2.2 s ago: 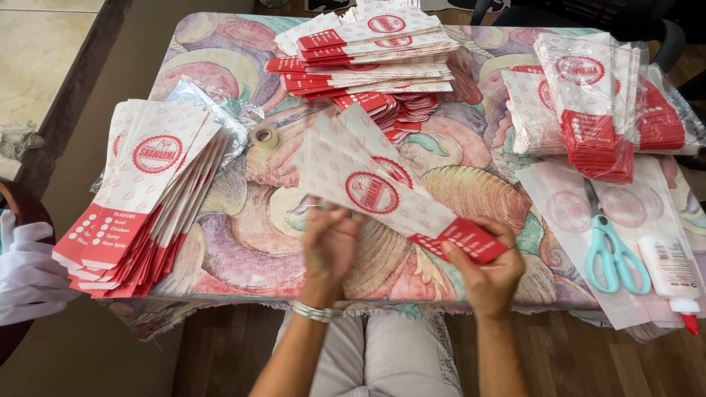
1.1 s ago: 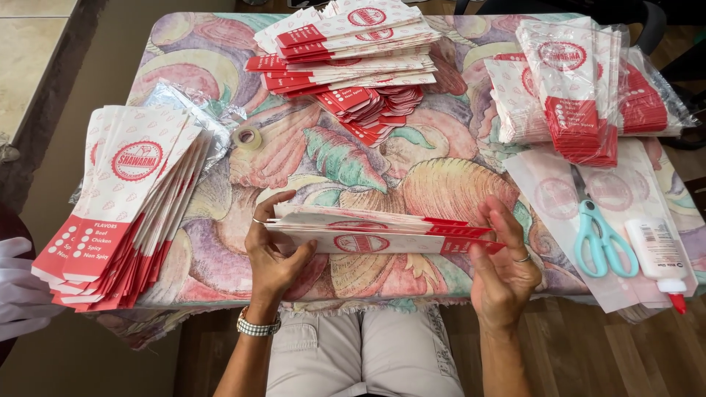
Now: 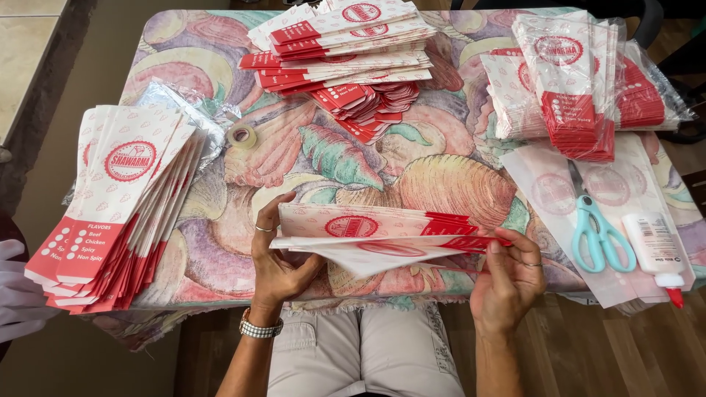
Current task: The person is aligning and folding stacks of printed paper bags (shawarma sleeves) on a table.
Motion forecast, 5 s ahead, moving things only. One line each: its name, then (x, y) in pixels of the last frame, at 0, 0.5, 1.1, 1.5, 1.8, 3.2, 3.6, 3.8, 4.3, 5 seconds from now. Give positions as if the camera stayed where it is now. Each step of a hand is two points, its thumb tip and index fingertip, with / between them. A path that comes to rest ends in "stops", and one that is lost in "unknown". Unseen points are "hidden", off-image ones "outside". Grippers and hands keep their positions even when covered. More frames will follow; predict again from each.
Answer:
small stack of red and white shawarma sleeves: (381, 237) (381, 238) (383, 235) (368, 235) (358, 239) (377, 241) (367, 250) (361, 241) (375, 253) (376, 250)
left hand: (316, 247)/(289, 196) (316, 247)/(286, 195) (322, 253)/(286, 195) (323, 252)/(288, 194) (326, 245)/(288, 189) (285, 264)/(303, 242) (321, 261)/(297, 246) (322, 251)/(273, 224) (328, 255)/(275, 198) (320, 251)/(285, 203)
right hand: (493, 244)/(502, 231) (501, 242)/(512, 238) (489, 225)/(499, 208) (427, 224)/(437, 203) (376, 222)/(372, 226) (449, 126)/(439, 101) (365, 227)/(349, 197) (370, 323)/(350, 205) (403, 288)/(392, 205) (483, 277)/(491, 243)

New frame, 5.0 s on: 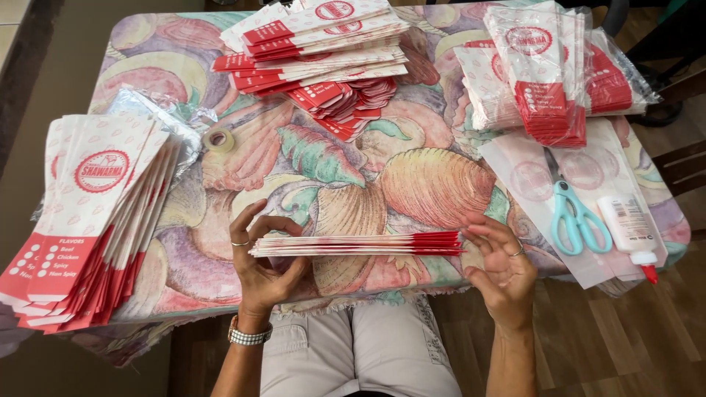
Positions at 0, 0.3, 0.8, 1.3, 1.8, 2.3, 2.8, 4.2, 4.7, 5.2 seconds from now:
right hand: (467, 264)/(472, 231) (470, 241)/(470, 237) (450, 232)/(451, 230) (462, 251)/(463, 229) (458, 243)/(465, 233) (459, 241)/(461, 234) (468, 241)/(474, 217) (459, 236)/(467, 225) (461, 227)/(466, 214) (458, 224)/(464, 211)

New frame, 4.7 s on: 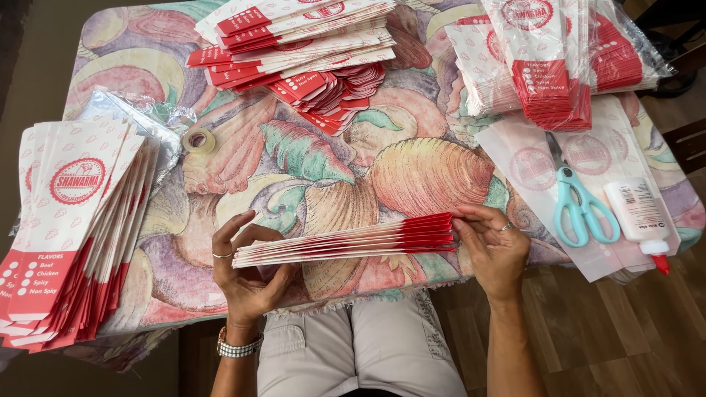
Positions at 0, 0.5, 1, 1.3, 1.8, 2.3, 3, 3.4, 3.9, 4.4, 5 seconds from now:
right hand: (456, 221)/(461, 207) (453, 218)/(459, 204) (451, 236)/(456, 215) (457, 239)/(459, 214) (443, 249)/(451, 206) (447, 256)/(461, 229) (440, 254)/(454, 237) (443, 251)/(451, 235) (447, 245)/(452, 240) (442, 238)/(455, 230) (438, 242)/(445, 203)

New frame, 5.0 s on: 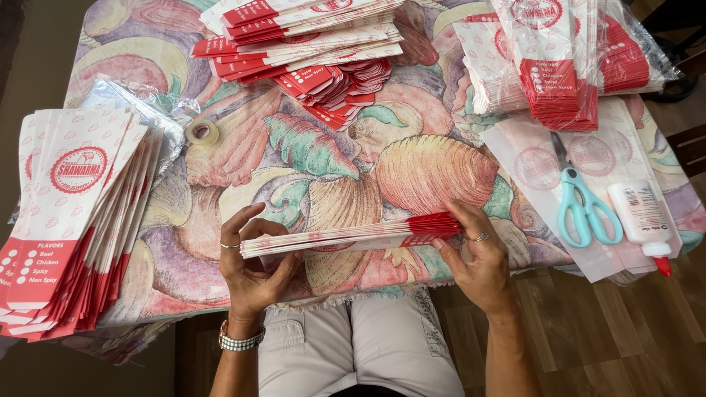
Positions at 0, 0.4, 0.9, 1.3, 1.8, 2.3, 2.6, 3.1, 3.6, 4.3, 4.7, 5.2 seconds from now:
small stack of red and white shawarma sleeves: (352, 237) (352, 240) (356, 249) (321, 278) (296, 386) outside outside (391, 357) (401, 346) (413, 335) (359, 244) (349, 219)
left hand: (297, 246)/(257, 205) (297, 248)/(259, 205) (272, 244)/(203, 205) (489, 325)/(435, 295) outside outside outside/(412, 396) (385, 354)/(378, 352) outside/(371, 380) (388, 386)/(392, 294) (258, 254)/(225, 208) (290, 243)/(251, 198)
right hand: (443, 241)/(451, 202) (443, 238)/(441, 204) (465, 253)/(493, 206) (465, 308)/(528, 250) outside/(461, 343) outside outside/(464, 396) (381, 360)/(429, 346) (374, 395)/(418, 372) (418, 330)/(413, 285) (465, 245)/(471, 226) (424, 253)/(453, 189)

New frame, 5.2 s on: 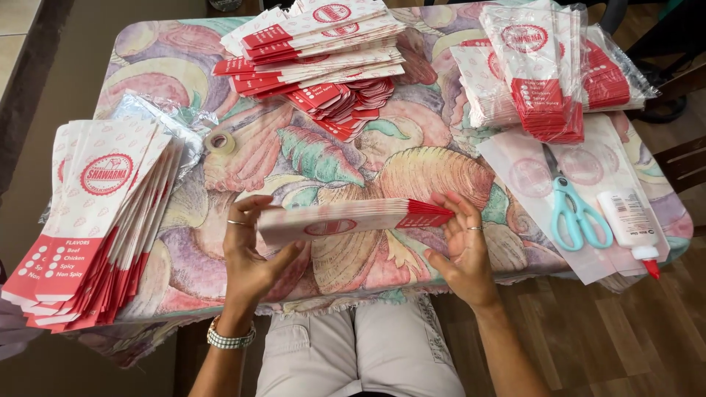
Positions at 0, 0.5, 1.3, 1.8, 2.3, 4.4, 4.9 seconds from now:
small stack of red and white shawarma sleeves: (355, 219) (356, 228) (353, 228) (353, 222) (360, 220) (333, 203) (333, 203)
left hand: (301, 241)/(266, 198) (310, 243)/(286, 204) (300, 237)/(281, 203) (309, 236)/(282, 195) (299, 229)/(291, 195) (320, 295)/(322, 294) (326, 302)/(315, 320)
right hand: (425, 254)/(451, 192) (446, 252)/(458, 190) (464, 223)/(462, 221) (453, 227)/(462, 207) (441, 227)/(455, 193) unknown

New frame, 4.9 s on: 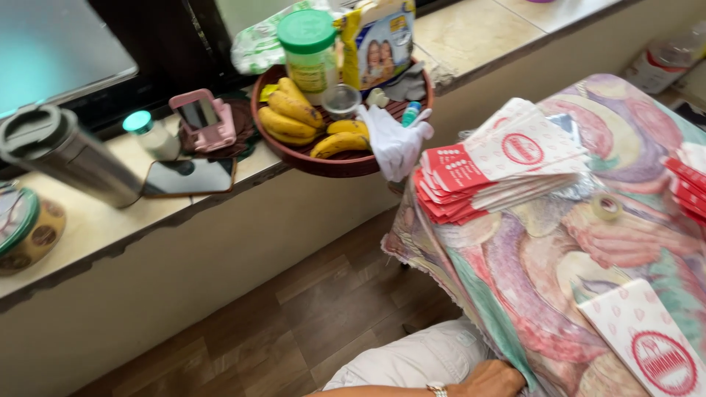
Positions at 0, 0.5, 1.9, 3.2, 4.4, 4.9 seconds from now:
pink phone stand: (203, 120) (203, 120) (177, 73) hidden hidden hidden
round brown fabric pad with green trim: (236, 132) (236, 132) (226, 129) outside outside outside
left hand: outside/(500, 391) outside/(486, 392) (183, 58)/(100, 22) (473, 366)/(491, 340) outside outside

